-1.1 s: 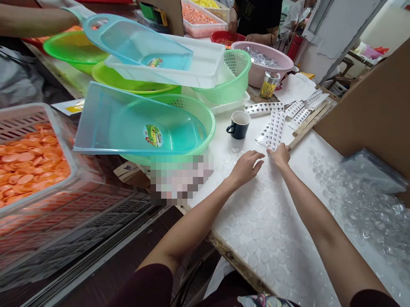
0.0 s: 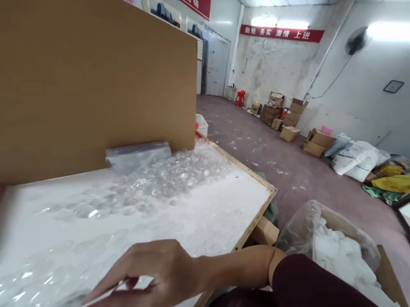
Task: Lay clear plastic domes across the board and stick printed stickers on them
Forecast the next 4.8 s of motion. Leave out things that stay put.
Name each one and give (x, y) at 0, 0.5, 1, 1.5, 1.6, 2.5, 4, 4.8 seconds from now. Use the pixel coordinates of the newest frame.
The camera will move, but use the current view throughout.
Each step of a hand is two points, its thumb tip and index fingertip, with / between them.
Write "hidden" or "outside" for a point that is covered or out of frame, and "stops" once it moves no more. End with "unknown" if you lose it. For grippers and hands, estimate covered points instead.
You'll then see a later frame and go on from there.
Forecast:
white strip of printed stickers: (96, 298) outside outside hidden hidden hidden hidden hidden

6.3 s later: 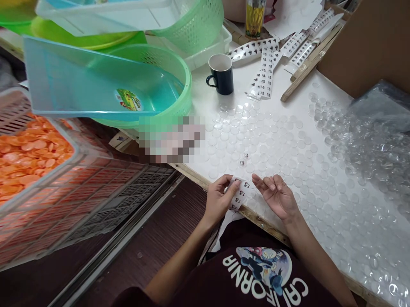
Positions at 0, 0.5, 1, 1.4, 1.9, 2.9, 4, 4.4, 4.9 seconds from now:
small printed sticker: hidden hidden hidden hidden hidden hidden hidden (231, 184) (238, 172)
left hand: (241, 181)/(238, 186) (240, 182)/(239, 186) (242, 187)/(239, 194) (236, 188)/(234, 195) (236, 187)/(234, 194) (236, 187)/(234, 194) (233, 186)/(226, 201) (233, 187)/(225, 202) (229, 191)/(225, 203)
right hand: (271, 181)/(279, 192) (271, 181)/(281, 191) (263, 179)/(272, 187) (254, 182)/(257, 177) (256, 183)/(271, 194) (260, 188)/(274, 193) (240, 189)/(240, 187) (240, 183)/(241, 167) (244, 170)/(250, 157)

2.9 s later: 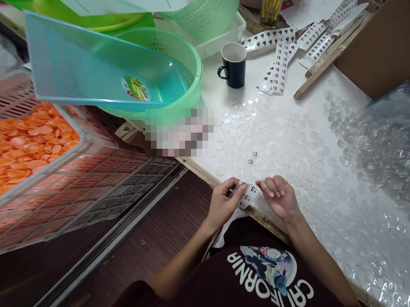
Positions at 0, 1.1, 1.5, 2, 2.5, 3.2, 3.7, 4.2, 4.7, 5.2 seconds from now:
white strip of printed stickers: (249, 196) (244, 196) (243, 198) (244, 198) (243, 198) (232, 200) (231, 200) (232, 204) stops
small printed sticker: hidden hidden (242, 184) (249, 171) (247, 171) hidden hidden (246, 172) stops
left hand: (245, 186)/(242, 193) (242, 185)/(235, 200) (242, 187)/(233, 201) (238, 190)/(233, 202) (238, 192)/(233, 203) (226, 196)/(223, 205) (224, 194)/(223, 203) (230, 191)/(232, 191) (235, 193)/(234, 201) (230, 196)/(230, 204)
right hand: (270, 189)/(284, 195) (249, 189)/(249, 187) (250, 183)/(252, 167) (254, 170)/(260, 156) (250, 170)/(243, 160) (235, 172)/(233, 168) (238, 168)/(235, 167) (238, 191)/(236, 191) (243, 189)/(242, 174) (246, 179)/(254, 165)

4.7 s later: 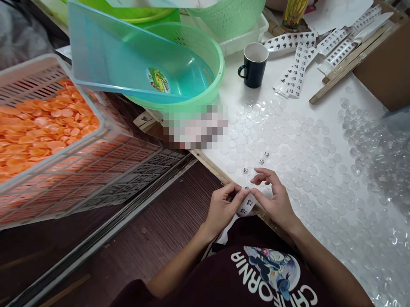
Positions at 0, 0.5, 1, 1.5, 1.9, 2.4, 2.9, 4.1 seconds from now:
white strip of printed stickers: (247, 205) (245, 203) (240, 204) (237, 206) (234, 207) (237, 203) (245, 212) (251, 217)
left hand: (247, 190)/(244, 198) (241, 193)/(240, 201) (234, 195)/(233, 202) (232, 199)/(230, 206) (231, 198)/(231, 205) (231, 191)/(232, 198) (245, 193)/(243, 200) (250, 196)/(249, 201)
right hand: (255, 187)/(256, 173) (259, 178)/(267, 165) (256, 179)/(252, 168) (247, 178)/(245, 181) (241, 179)/(239, 179) (242, 194)/(243, 193) (261, 196)/(261, 199) (276, 181)/(286, 171)

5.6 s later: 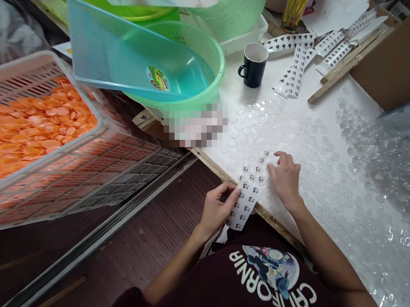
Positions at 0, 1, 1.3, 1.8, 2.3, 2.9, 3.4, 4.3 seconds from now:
white strip of printed stickers: (243, 207) (246, 204) (243, 202) (244, 196) (239, 198) stops
small printed sticker: hidden hidden hidden (248, 173) (251, 160) stops
left hand: (239, 190)/(239, 195) (247, 188)/(247, 193) (244, 187)/(246, 191) (239, 186)/(239, 194) (234, 186)/(234, 194) (233, 186)/(233, 194) (232, 186)/(232, 194) (237, 184)/(238, 186)
right hand: (271, 163)/(271, 157) (254, 183)/(256, 167) (250, 183)/(252, 167) (254, 171)/(261, 156) (254, 160)/(252, 148) (258, 147)/(257, 148) (257, 150)/(256, 154) (245, 183)/(248, 188)

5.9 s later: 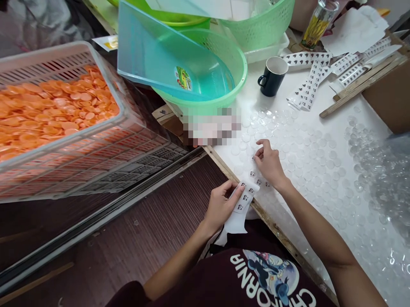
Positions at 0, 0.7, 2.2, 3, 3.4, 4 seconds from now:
right hand: (257, 157)/(254, 145) (265, 166)/(266, 156) (257, 187)/(256, 177) (251, 163)/(243, 151) (245, 176)/(250, 158) (244, 173)/(248, 155)

